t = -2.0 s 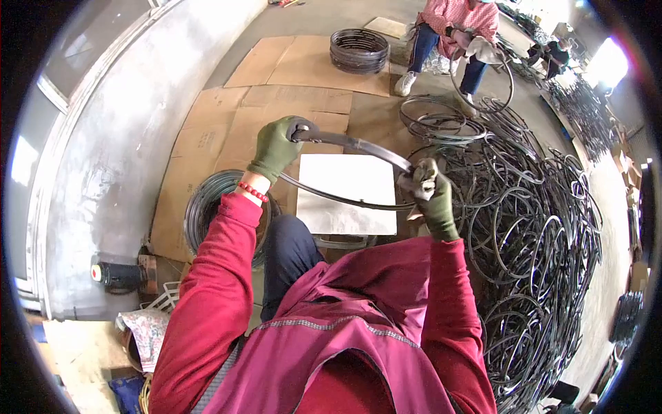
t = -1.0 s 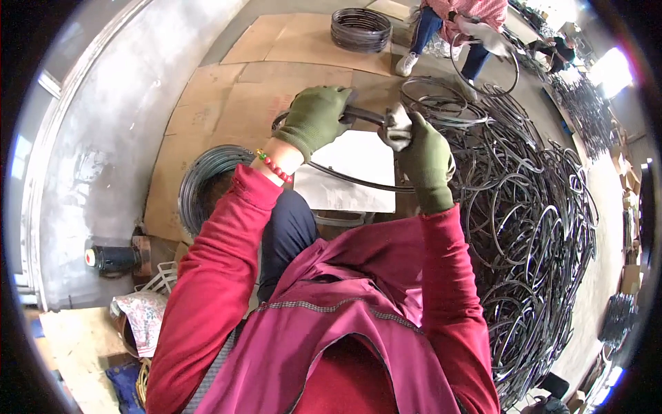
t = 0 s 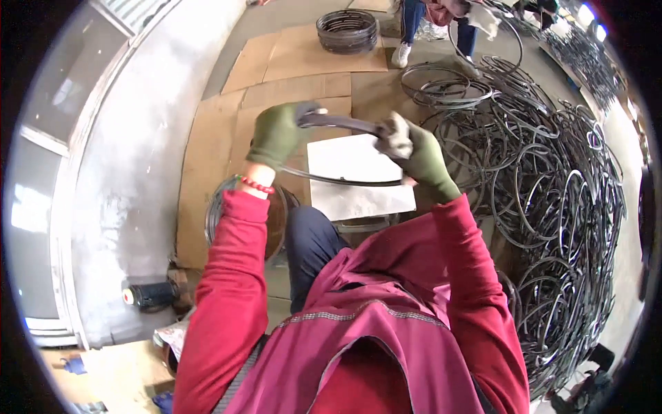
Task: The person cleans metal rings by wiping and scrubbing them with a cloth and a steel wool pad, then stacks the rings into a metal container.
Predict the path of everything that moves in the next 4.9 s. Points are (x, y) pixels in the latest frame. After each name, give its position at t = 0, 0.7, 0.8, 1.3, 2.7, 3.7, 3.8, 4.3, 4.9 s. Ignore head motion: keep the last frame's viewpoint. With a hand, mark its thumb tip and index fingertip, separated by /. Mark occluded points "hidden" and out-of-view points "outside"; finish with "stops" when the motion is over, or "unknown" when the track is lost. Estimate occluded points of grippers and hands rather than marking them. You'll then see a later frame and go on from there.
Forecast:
dark metal ring: (339, 151) (328, 156) (330, 154) (383, 159) (345, 158) (363, 159) (345, 157) (353, 161) (388, 161)
dirty white cloth: (394, 138) (395, 156) (395, 151) (371, 126) (415, 149) (362, 138) (405, 147) (322, 130) (406, 136)
left hand: (318, 123)/(316, 114) (270, 130)/(273, 119) (270, 130)/(274, 119) (336, 136)/(338, 90) (300, 133)/(300, 120) (320, 129)/(323, 119) (301, 126)/(304, 116) (291, 130)/(295, 118) (326, 144)/(315, 94)
right hand: (381, 145)/(388, 128) (381, 154)/(388, 141) (388, 155)/(394, 142) (387, 132)/(388, 117) (396, 152)/(398, 136) (379, 141)/(380, 127) (392, 151)/(395, 137) (346, 133)/(347, 121) (412, 138)/(414, 125)

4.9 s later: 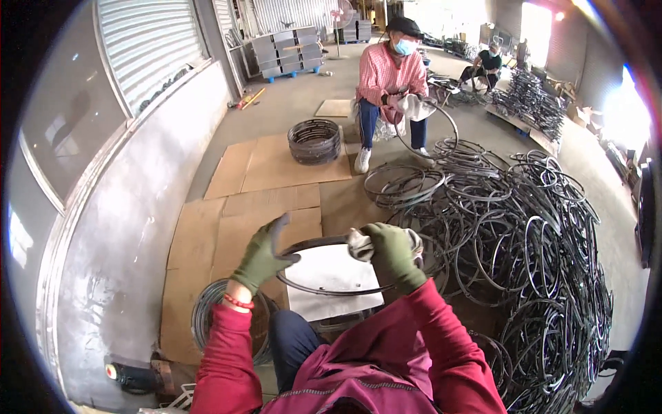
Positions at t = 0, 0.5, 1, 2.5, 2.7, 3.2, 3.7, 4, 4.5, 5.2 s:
dark metal ring: (349, 266) (327, 265) (329, 267) (321, 265) (330, 258) (336, 260) (320, 260) (305, 261) (314, 259) (334, 205)
dirty white cloth: (361, 244) (373, 239) (303, 249) (378, 252) (382, 235) (408, 217) (314, 246) (365, 264) (389, 252) (414, 274)
left hand: (299, 257)/(288, 217) (299, 247)/(301, 231) (295, 246)/(296, 235) (281, 247)/(285, 234) (288, 252)/(283, 221) (300, 249)/(301, 232) (289, 242)/(288, 231) (260, 244)/(262, 233) (267, 236)/(255, 211) (278, 277)/(282, 266)
right hand: (366, 244)/(367, 234) (375, 232)/(374, 224) (321, 248)/(322, 238) (366, 256)/(372, 249) (378, 242)/(379, 225) (390, 233)/(394, 219) (327, 248)/(329, 237) (352, 264)/(357, 259) (376, 253)/(379, 251) (419, 263)/(421, 259)

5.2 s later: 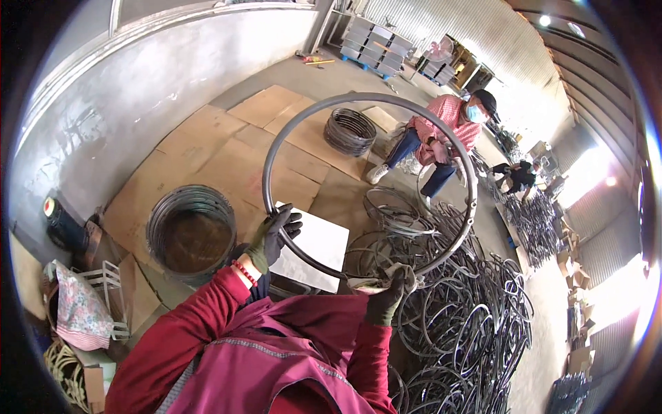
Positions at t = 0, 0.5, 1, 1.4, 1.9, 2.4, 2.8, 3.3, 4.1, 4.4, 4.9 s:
dark metal ring: (370, 187) (385, 210) (360, 218) (374, 220) (334, 284) (347, 290) (341, 276) (336, 267) (255, 184) (196, 203) (193, 225)
dirty white cloth: (393, 277) (404, 294) (400, 288) (412, 288) (427, 285) (421, 270) (378, 262) (325, 253) (340, 252) (361, 283) (358, 304)
left hand: (284, 212)/(290, 206) (277, 226)/(277, 215) (285, 235)/(284, 229) (265, 230)/(274, 227) (247, 248)/(265, 263) (268, 287)/(279, 299) (270, 299)/(279, 306) (300, 309)/(308, 311) (189, 226)/(193, 230) (155, 249)/(160, 252) (156, 256)/(159, 252)
right hand: (403, 271)/(404, 269) (421, 283)/(420, 281) (406, 274)/(413, 272) (423, 276)/(424, 274) (409, 279)/(425, 270) (418, 255)/(425, 245) (382, 249)/(381, 229) (339, 254)/(331, 233) (337, 248)/(340, 229) (357, 289)/(363, 273) (354, 305)/(355, 300)

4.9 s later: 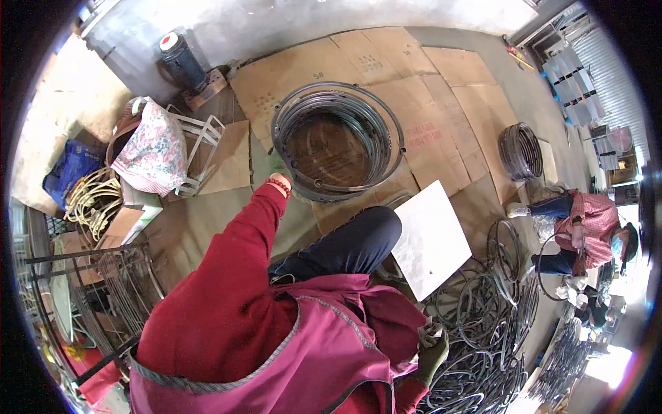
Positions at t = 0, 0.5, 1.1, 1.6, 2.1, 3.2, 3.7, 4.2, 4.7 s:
dirty white cloth: (430, 334) (428, 330) (426, 331) (418, 318) (419, 317) (436, 338) (457, 320) (421, 293) (439, 297)
white square board: (427, 239) (427, 239) (427, 239) (427, 239) (427, 239) (427, 239) (427, 241) (414, 233) (413, 238)
left hand: (276, 144)/(282, 141) (275, 151)/(283, 149) (279, 161)/(275, 161) (272, 136)/(266, 152) (349, 150)/(344, 151) (388, 198)/(386, 198) (422, 204)/(417, 194) (410, 212)/(399, 193) (406, 218)/(399, 193)
right hand: (426, 332)/(431, 330) (423, 332)/(432, 324) (420, 330)/(431, 322) (420, 322)/(423, 317) (416, 321)/(428, 314) (436, 338)/(442, 334) (464, 317)/(466, 312) (427, 281)/(426, 278) (441, 293)/(437, 293)

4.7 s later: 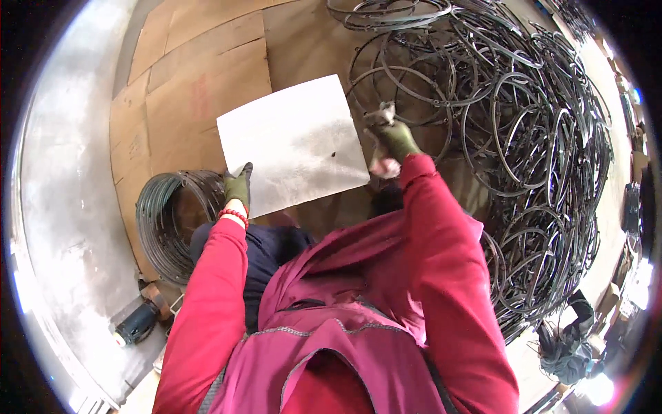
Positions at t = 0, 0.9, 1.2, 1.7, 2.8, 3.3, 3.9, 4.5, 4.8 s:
dirty white cloth: (382, 129) (435, 150) (476, 107) (545, 72) (491, 238) (469, 265) (449, 256) (442, 259) (438, 262)
shiny silver metal ring: (401, 112) (399, 102) (420, 132) (401, 128) outside (151, 372) (130, 342) (155, 331) (162, 334)
white square board: (293, 145) (292, 148) (294, 144) (284, 158) stops
left hand: (252, 165)/(227, 166) (249, 166)/(225, 164) (254, 162)/(230, 165) (293, 177)/(254, 148) (138, 274)/(154, 272) (122, 270)/(138, 281) (116, 267)/(128, 258) (127, 272)/(137, 263) (133, 270)/(142, 257)
right hand: (375, 127)/(376, 128) (441, 132)/(440, 124) (502, 72)/(490, 63) unknown

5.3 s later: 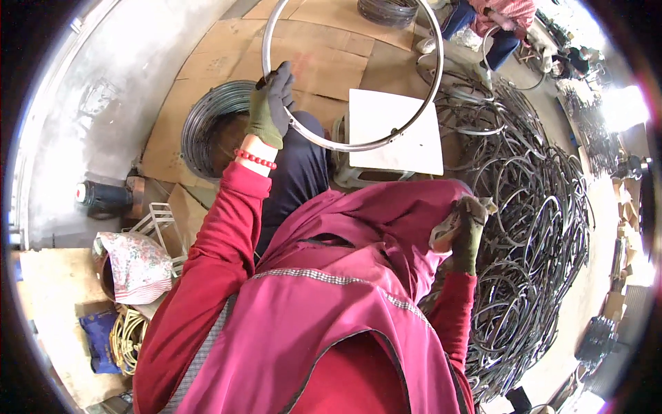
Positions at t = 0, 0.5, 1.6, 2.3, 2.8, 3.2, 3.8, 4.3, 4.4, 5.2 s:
dirty white cloth: (453, 223) (450, 220) (488, 164) (395, 142) (444, 181) (449, 191) (457, 191) stops
shiny silver metal ring: (353, 62) (364, 58) (426, 56) (413, 65) (430, 40) (448, 71) (413, 95) (387, 127) stops
left hand: (286, 68)/(286, 74) (301, 66)/(305, 71) (341, 15)/(359, 35) (348, 31)/(365, 54) outside/(362, 2) outside/(398, 17) (357, 56)/(365, 75) (324, 123)/(338, 132) (322, 125)/(337, 133) (345, 138)/(340, 142)
right hand: (462, 204)/(462, 198) (450, 206)/(454, 197) (483, 158)/(481, 151) (404, 142)/(412, 123) (447, 174)/(443, 167) (445, 184)/(443, 177) (455, 183)/(454, 175) (455, 186)/(457, 177) (455, 184)/(455, 177) (449, 178)/(445, 171)

